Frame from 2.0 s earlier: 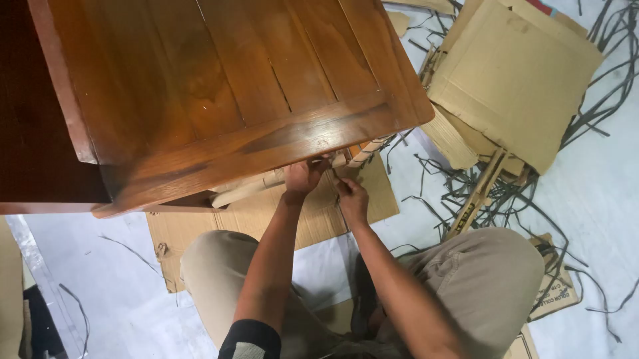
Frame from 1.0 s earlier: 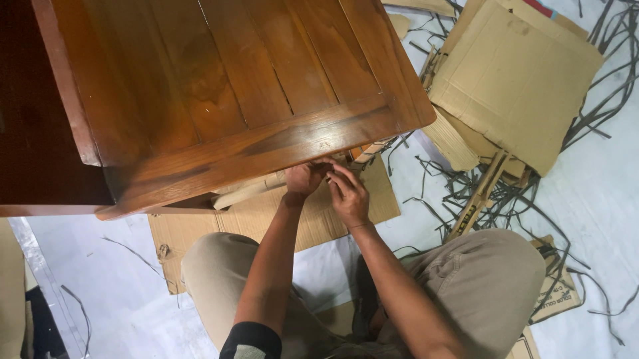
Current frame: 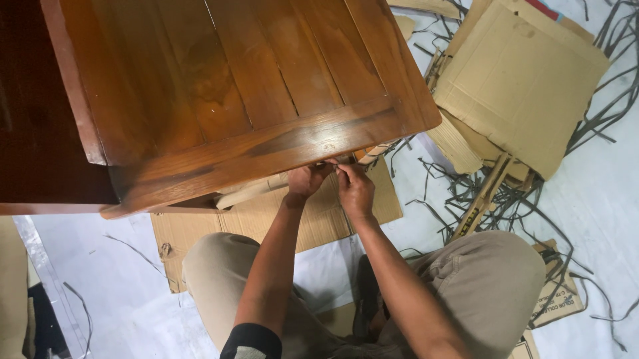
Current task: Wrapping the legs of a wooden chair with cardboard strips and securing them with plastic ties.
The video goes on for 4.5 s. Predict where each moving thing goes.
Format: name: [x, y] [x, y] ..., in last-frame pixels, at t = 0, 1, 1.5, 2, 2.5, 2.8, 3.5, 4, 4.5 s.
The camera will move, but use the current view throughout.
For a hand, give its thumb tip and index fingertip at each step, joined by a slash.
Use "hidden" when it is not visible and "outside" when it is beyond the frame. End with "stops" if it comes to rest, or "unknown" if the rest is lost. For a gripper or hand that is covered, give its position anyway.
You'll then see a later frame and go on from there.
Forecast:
left hand: [341, 165]/[331, 170] [340, 167]/[335, 167] [337, 159]/[327, 163] [331, 158]/[323, 159] [329, 155]/[322, 163] [336, 160]/[329, 165] [341, 162]/[332, 166] [335, 166]/[333, 160] [325, 161]/[317, 157]

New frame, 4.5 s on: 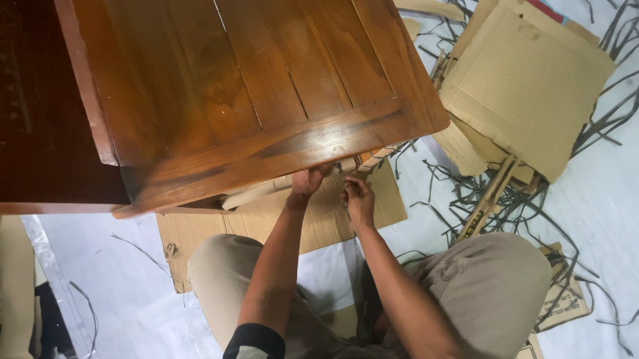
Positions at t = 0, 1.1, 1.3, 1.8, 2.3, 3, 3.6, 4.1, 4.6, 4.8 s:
left hand: [328, 166]/[320, 161] [330, 172]/[331, 165] [337, 171]/[339, 172] [339, 172]/[332, 174] [341, 172]/[333, 174] [341, 169]/[328, 175] [340, 169]/[331, 173] [339, 169]/[329, 171] [335, 170]/[331, 170] [337, 166]/[331, 166]
right hand: [346, 183]/[346, 179] [340, 174]/[342, 170] [342, 175]/[342, 172] [344, 174]/[350, 172] [341, 174]/[341, 167] [339, 176]/[340, 171] [338, 174]/[340, 170] [338, 180]/[343, 176] [338, 185]/[342, 181] [337, 187]/[341, 184]

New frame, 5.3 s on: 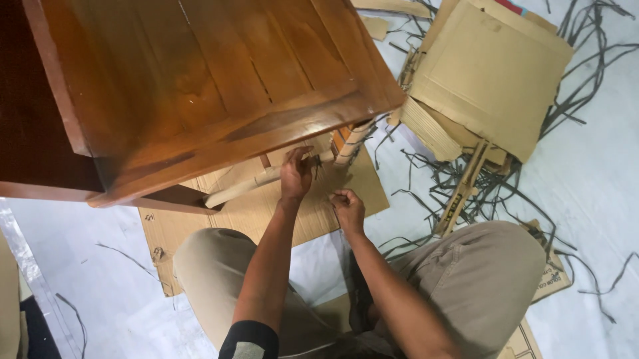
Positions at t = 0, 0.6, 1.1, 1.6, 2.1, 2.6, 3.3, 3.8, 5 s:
black plastic tie: hidden hidden [368, 256] [368, 248] [366, 243] [355, 234] [345, 244] [345, 242] [334, 238]
left hand: [311, 158]/[313, 149] [359, 224]/[366, 217] [354, 253]/[356, 247] [354, 252]/[357, 245] [351, 242]/[356, 233] [355, 222]/[352, 216] [356, 219]/[354, 217] [355, 221]/[353, 220] [346, 207]/[346, 207]
right hand: [331, 197]/[334, 193] [366, 220]/[366, 218] [392, 233]/[398, 230] [401, 235]/[409, 234] [387, 225]/[387, 218] [354, 227]/[356, 219] [356, 219]/[356, 216] [357, 218]/[357, 220] [348, 213]/[348, 213]

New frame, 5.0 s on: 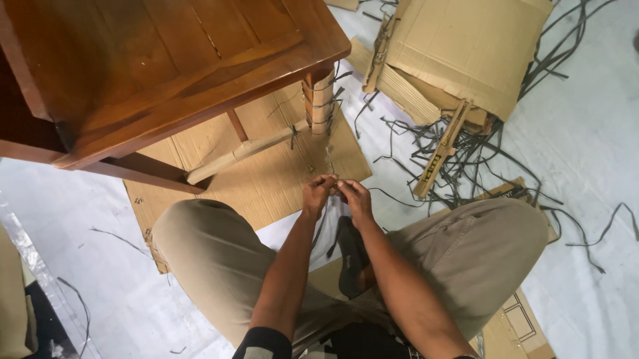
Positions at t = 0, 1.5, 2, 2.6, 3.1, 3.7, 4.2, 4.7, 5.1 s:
black plastic tie: [326, 207] [232, 244] [247, 239] [273, 207] [290, 191] [305, 190] [292, 185] [285, 172] [288, 171]
black plastic tie: [336, 219] [299, 228] [300, 222] stops
left hand: [336, 176]/[336, 177] [190, 209]/[191, 210] [228, 197]/[230, 198] [258, 183]/[259, 182] [257, 174]/[258, 178] [242, 152]/[246, 155] [256, 136]/[255, 130] [269, 133]/[265, 130] [267, 136]/[263, 137]
right hand: [338, 182]/[338, 183] [312, 208]/[310, 213] [308, 190]/[308, 191] [275, 192]/[272, 194] [287, 190]/[291, 192] [297, 180]/[303, 183] [285, 157]/[287, 162] [280, 145]/[285, 149] [278, 146]/[279, 151]

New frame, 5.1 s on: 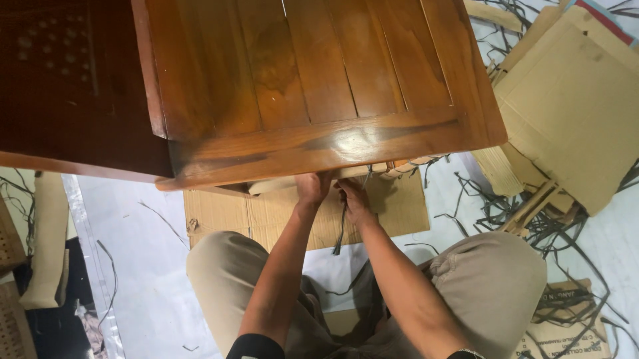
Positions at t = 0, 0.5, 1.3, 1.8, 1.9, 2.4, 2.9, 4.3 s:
black plastic tie: [343, 207] [336, 201] [330, 170] [337, 168] [338, 169] [331, 170] [327, 173] [330, 178]
right hand: [339, 178]/[337, 182] [335, 191]/[334, 184] [334, 167]/[334, 173] [335, 150]/[333, 155] [334, 150]/[333, 156] [344, 151]/[336, 157] [334, 167]/[334, 159] [325, 178]/[327, 178]

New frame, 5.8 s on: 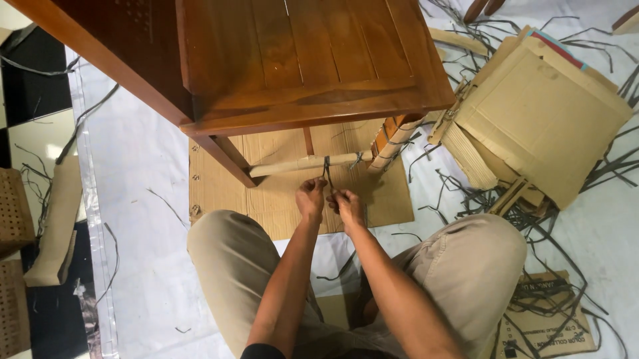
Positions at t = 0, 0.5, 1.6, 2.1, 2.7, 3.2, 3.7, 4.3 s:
black plastic tie: [326, 172] [333, 174] [335, 172] [335, 168] stops
left hand: [321, 178]/[324, 181] [333, 187]/[337, 190] [334, 188]/[337, 193] [332, 184]/[333, 182] [332, 164]/[338, 163] [331, 168]/[336, 171] [336, 168]/[339, 166] [332, 163]/[338, 157]
right hand: [333, 191]/[332, 193] [338, 187]/[335, 190] [334, 177]/[339, 173] [334, 172]/[332, 172] [335, 175]/[335, 174] [340, 175]/[345, 172] [343, 173]/[341, 168] [338, 173]/[337, 170]

